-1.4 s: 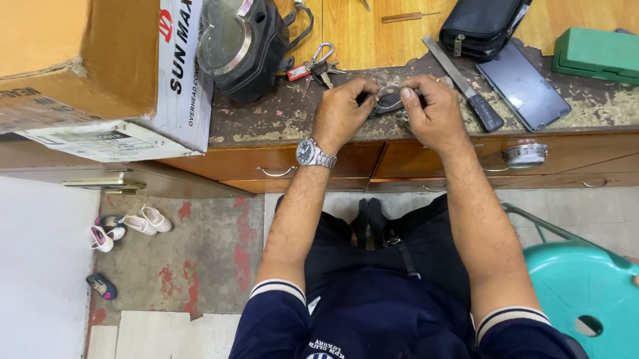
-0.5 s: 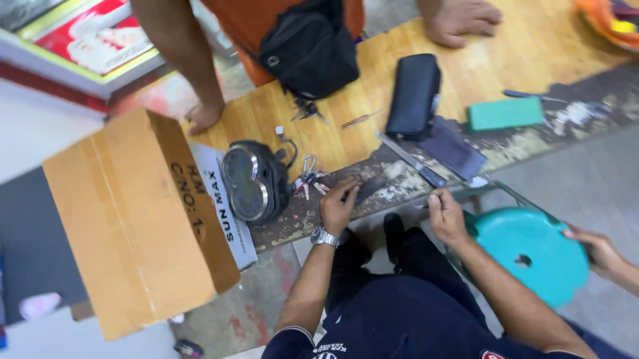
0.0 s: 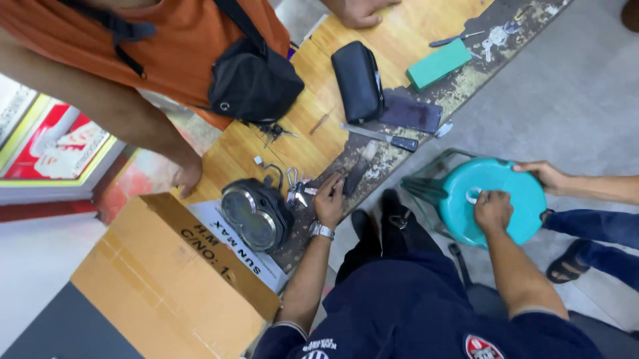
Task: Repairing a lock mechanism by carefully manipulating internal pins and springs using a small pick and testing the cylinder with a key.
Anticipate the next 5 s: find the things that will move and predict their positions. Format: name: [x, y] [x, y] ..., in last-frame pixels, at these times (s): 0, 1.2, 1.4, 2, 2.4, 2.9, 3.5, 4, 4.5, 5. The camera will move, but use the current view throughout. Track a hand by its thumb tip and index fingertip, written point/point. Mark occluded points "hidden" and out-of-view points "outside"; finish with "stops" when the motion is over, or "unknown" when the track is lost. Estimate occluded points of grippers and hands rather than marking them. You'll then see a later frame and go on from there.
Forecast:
silver ring-shaped lock housing: [474, 195] hidden hidden hidden [528, 149] [384, 150] [365, 160] [366, 164] stops
teal plastic stool: [489, 202] [480, 230] [479, 226] [399, 208] hidden hidden hidden hidden hidden hidden
left hand: [341, 180]/[341, 173] [348, 172]/[348, 166] [351, 171]/[350, 166] [351, 176]/[350, 169] [347, 172]/[347, 168] [358, 170]/[356, 163] [356, 170]/[357, 163] [357, 171]/[358, 166] [357, 173]/[359, 167] [353, 177]/[358, 169]
right hand: [482, 189]/[486, 194] [477, 194]/[484, 204] [498, 194]/[504, 207] [509, 198]/[510, 213] [538, 143]/[535, 155] [386, 148]/[385, 152] [364, 151]/[363, 154] [365, 156]/[364, 159] [364, 158]/[364, 161] [362, 160]/[361, 163]

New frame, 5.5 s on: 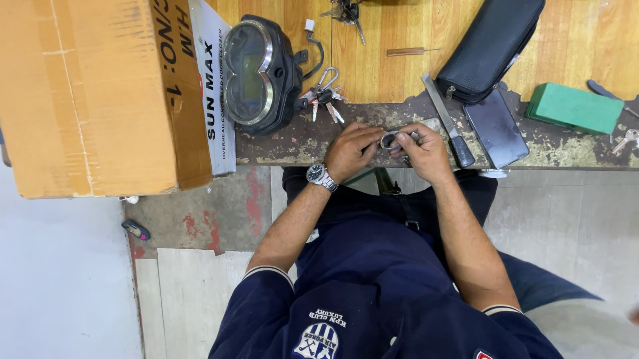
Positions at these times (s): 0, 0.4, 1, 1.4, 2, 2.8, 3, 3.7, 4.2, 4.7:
left hand: [374, 141]/[385, 132] [372, 142]/[380, 118] [373, 141]/[378, 111] [373, 140]/[379, 109] [376, 141]/[379, 107] [379, 140]/[382, 107] [378, 138]/[380, 107] [378, 141]/[380, 108] [380, 137]/[382, 105] [377, 141]/[378, 110]

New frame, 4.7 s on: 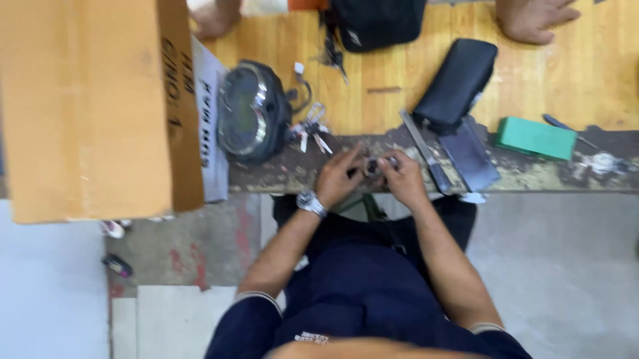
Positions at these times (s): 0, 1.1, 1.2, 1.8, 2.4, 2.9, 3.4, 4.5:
silver ring-shaped lock housing: [372, 167] [372, 170] [375, 169] [377, 170] [381, 165] [382, 168] [368, 164] [326, 152]
key bunch with carabiner and red tag: [312, 127] [312, 127] [312, 127] [312, 127] [312, 127] [313, 125] [319, 136] [313, 146]
left hand: [363, 171]/[363, 143] [360, 173]/[362, 144] [360, 173]/[362, 144] [362, 171]/[364, 147] [364, 155]/[362, 141] [311, 154]/[308, 132] [318, 142]/[319, 133] [318, 155]/[322, 149]
right hand: [381, 160]/[378, 159] [381, 163]/[376, 162] [381, 162]/[376, 160] [383, 162]/[379, 160] [389, 156]/[384, 159] [389, 161]/[384, 157] [373, 165]/[368, 154] [330, 146]/[324, 140]

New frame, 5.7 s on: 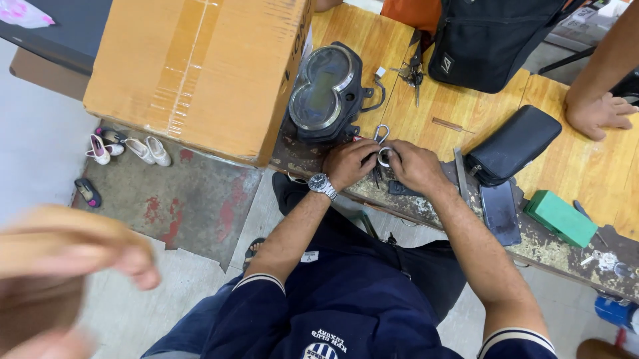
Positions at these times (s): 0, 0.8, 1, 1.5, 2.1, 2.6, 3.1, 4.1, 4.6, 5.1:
right hand: [388, 154]/[385, 145] [382, 169]/[395, 150] stops

